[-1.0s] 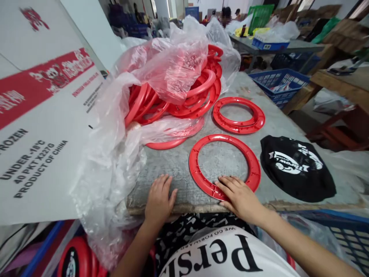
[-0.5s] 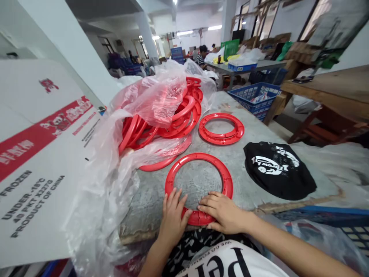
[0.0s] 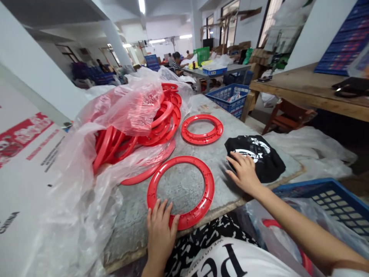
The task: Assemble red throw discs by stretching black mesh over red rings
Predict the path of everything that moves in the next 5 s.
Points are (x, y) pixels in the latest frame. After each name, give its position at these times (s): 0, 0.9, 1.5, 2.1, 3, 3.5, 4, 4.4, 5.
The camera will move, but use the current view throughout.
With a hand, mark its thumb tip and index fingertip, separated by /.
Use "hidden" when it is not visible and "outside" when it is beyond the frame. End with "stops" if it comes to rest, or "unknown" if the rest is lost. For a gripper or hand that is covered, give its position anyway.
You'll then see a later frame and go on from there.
red plastic ring: (180, 192) (190, 183) stops
black mesh with white logo: (257, 157) (255, 156) (255, 154) (253, 139) (197, 220) (200, 227) (192, 195) (193, 187) (191, 179)
left hand: (174, 215)/(172, 204) (181, 216)/(175, 201) (197, 212)/(191, 197) (189, 215)/(186, 203) (188, 215)/(196, 205) (182, 218)/(190, 210) (166, 192)/(162, 181) (180, 168)/(182, 166) (178, 158)/(178, 159)
right hand: (227, 171)/(225, 160) (242, 161)/(243, 157) (236, 156)/(239, 156) (263, 119)/(268, 121) (212, 184)/(207, 177) (207, 196)/(212, 199) (184, 167)/(193, 174) (181, 162)/(190, 167) (184, 158)/(185, 157)

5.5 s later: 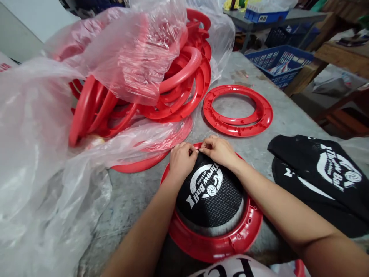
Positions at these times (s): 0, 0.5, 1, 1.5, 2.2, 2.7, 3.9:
left hand: (195, 151)/(195, 153) (193, 149)/(193, 152) (192, 149)/(193, 152) (192, 149)/(193, 152) (192, 149)/(193, 149) (210, 204)/(211, 202) (225, 240)/(228, 240)
right hand: (201, 149)/(203, 150) (200, 148)/(202, 149) (201, 147)/(203, 149) (201, 147)/(203, 148) (211, 150)/(210, 148) (227, 209)/(227, 212) (237, 234)/(238, 239)

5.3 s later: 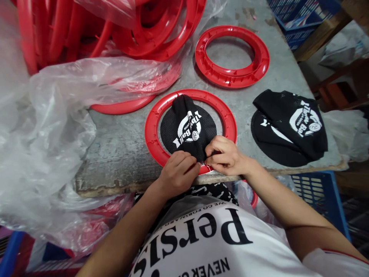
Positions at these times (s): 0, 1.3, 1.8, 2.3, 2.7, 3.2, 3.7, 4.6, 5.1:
red plastic ring: (190, 132) (191, 136) (182, 147) (197, 146) (190, 154) (188, 147) stops
black mesh with white logo: (188, 129) (188, 131) (180, 151) (195, 147) (187, 155) (189, 145) (188, 141) stops
left hand: (198, 167)/(200, 168) (162, 135)/(164, 129) (180, 194)/(169, 174) (182, 170)/(176, 158) (183, 143)/(183, 114) (184, 110)/(183, 110) (181, 106)/(180, 107) (178, 101)/(179, 104) (176, 99)/(178, 103)
right hand: (209, 161)/(208, 166) (223, 133)/(225, 132) unknown

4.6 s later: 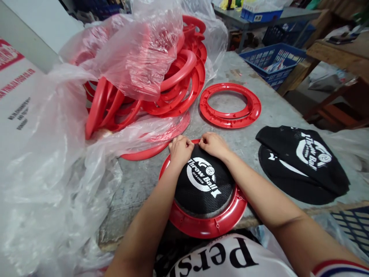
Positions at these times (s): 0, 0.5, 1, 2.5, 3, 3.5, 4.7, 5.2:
left hand: (191, 144)/(191, 146) (189, 143)/(190, 145) (189, 144)/(191, 145) (208, 208)/(209, 211) (210, 223)/(212, 225) (210, 229)/(213, 233) (210, 232)/(213, 236) (208, 231)/(213, 233)
right hand: (201, 141)/(202, 145) (202, 141)/(202, 145) (201, 141)/(200, 143) (219, 206)/(215, 204) (219, 219)/(220, 224) (220, 222)/(223, 228) (220, 226)/(226, 231) (222, 224)/(226, 230)

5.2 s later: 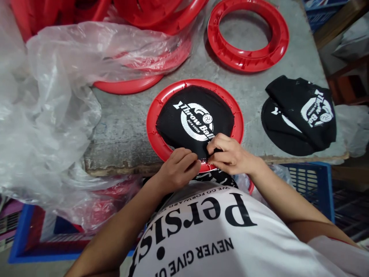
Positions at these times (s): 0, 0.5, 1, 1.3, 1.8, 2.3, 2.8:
red plastic ring: (195, 126) (195, 130) (199, 155) (198, 152) (186, 160) (188, 172) (192, 168)
black mesh with white logo: (195, 122) (196, 124) (199, 154) (196, 150) (186, 159) (195, 183) (196, 175)
left hand: (196, 165)/(201, 166) (166, 130)/(162, 114) (161, 148)/(159, 143) (170, 139)/(162, 138) (170, 124)/(167, 127) (171, 134)/(168, 140) (186, 127)/(182, 129)
right hand: (211, 160)/(214, 165) (226, 129)/(231, 110) (227, 129)/(213, 117) (233, 141)/(225, 129) (223, 157)/(221, 146) (193, 123)/(194, 124) (198, 120)/(198, 121)

